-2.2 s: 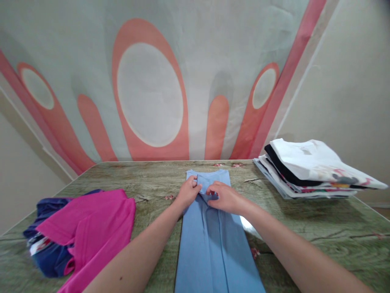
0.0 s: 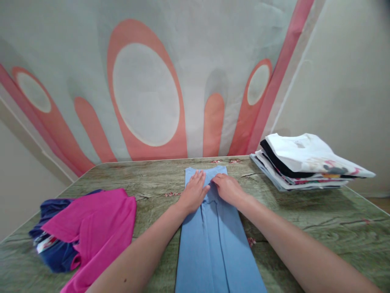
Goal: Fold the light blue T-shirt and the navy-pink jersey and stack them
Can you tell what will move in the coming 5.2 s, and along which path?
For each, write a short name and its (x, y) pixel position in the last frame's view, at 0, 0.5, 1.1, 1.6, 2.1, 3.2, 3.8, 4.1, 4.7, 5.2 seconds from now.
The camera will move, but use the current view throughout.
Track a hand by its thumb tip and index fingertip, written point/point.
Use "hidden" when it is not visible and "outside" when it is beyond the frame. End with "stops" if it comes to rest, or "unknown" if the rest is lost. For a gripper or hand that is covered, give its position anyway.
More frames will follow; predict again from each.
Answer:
left hand: (209, 189)/(207, 177) (199, 180)/(200, 174) (191, 199)/(194, 198) (198, 198)/(198, 196) (203, 197)/(200, 197) (197, 193)/(191, 190) (198, 200)/(192, 192) stops
right hand: (217, 183)/(211, 183) (216, 181)/(209, 180) (205, 198)/(204, 197) (206, 195)/(205, 195) (208, 193)/(203, 194) (210, 186)/(207, 187) (206, 175)/(204, 175) (206, 178)/(205, 179) (206, 168)/(205, 169) (207, 167)/(206, 167)

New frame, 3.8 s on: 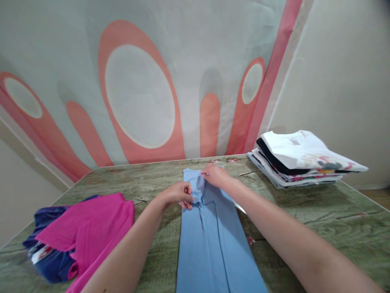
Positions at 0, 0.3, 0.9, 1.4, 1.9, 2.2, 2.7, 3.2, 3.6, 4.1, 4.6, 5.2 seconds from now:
left hand: (197, 202)/(191, 194) (198, 203)/(191, 195) (197, 204)/(189, 195) (197, 205)/(190, 196) (197, 204)/(190, 195) (197, 204)/(190, 196) (197, 205)/(191, 196) (200, 203)/(193, 195) (207, 200)/(208, 197) (204, 191)/(204, 181) (219, 207)/(206, 181) (218, 207)/(211, 186)
right hand: (205, 175)/(202, 176) (204, 179)/(204, 180) (204, 169)/(203, 170) (205, 167)/(205, 168) (203, 183)/(207, 185) (202, 190)/(203, 191) (203, 182)/(206, 183) (205, 180)/(200, 177) (208, 171)/(205, 171) (208, 184)/(209, 182) (210, 182)/(211, 180) (214, 174)/(212, 172)

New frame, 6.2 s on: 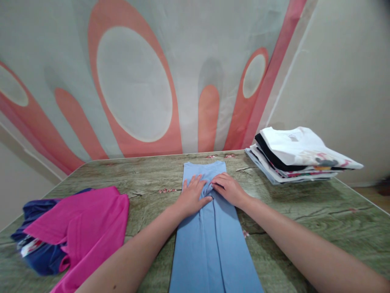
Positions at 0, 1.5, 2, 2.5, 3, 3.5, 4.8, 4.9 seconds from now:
left hand: (211, 198)/(208, 183) (202, 181)/(208, 180) (205, 177)/(206, 168) (203, 177)/(203, 166) (208, 180)/(210, 173) (206, 177)/(207, 169) (209, 185)/(212, 179) (208, 180)/(212, 176)
right hand: (213, 186)/(211, 187) (226, 179)/(220, 178) (221, 173)/(220, 170) (215, 173)/(215, 173) (215, 174)/(210, 174) (213, 175)/(210, 173) (225, 188)/(216, 187) (222, 188)/(215, 182)

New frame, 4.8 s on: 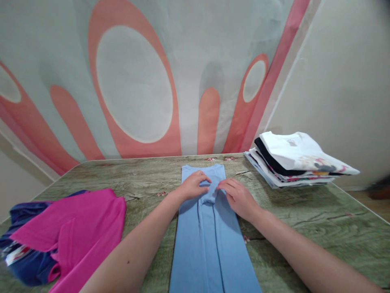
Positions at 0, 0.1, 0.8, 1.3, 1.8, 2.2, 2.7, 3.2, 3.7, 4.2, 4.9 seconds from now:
left hand: (208, 189)/(212, 183) (208, 183)/(212, 180) (214, 194)/(214, 179) (215, 199)/(215, 180) (215, 199)/(215, 178) (215, 189)/(214, 171) (205, 239)/(204, 208) (211, 264)/(206, 218) (212, 265)/(208, 219) (213, 270)/(208, 225) (185, 182)/(188, 179)
right hand: (225, 192)/(216, 190) (223, 192)/(215, 185) (222, 204)/(211, 206) (222, 204)/(215, 209) (223, 202)/(215, 205) (224, 197)/(215, 197) (215, 211)/(210, 191) (209, 223)/(204, 198) (212, 213)/(207, 195) (211, 218)/(205, 201) (202, 260)/(187, 234)

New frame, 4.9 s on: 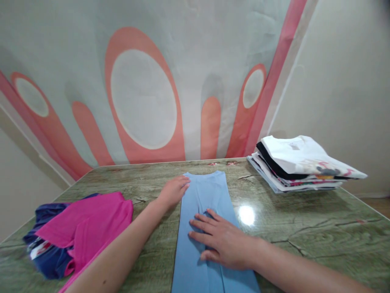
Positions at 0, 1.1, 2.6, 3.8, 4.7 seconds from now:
left hand: (188, 186)/(191, 183) (213, 210)/(216, 194) (213, 213)/(216, 196) (199, 197)/(204, 191) (200, 201)/(206, 190)
right hand: (202, 260)/(189, 234) (219, 192)/(213, 186) (224, 176)/(220, 172) (217, 182)/(212, 180) (201, 223)/(194, 229)

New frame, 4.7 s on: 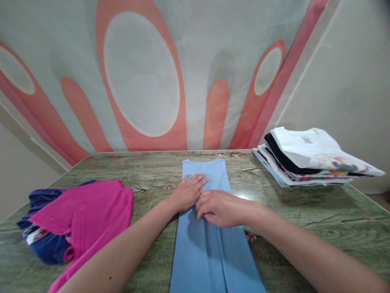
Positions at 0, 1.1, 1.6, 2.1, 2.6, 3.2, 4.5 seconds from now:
light blue T-shirt: (210, 217) (212, 228) (212, 228) (215, 236) (213, 234) (213, 228) (213, 228)
left hand: (204, 192)/(210, 181) outside/(218, 263) outside/(209, 272) outside (201, 223)/(201, 202) (200, 197)/(196, 182) (203, 204)/(198, 187)
right hand: (205, 215)/(198, 221) outside outside/(232, 279) outside outside (226, 200)/(223, 186) (226, 205)/(217, 194)

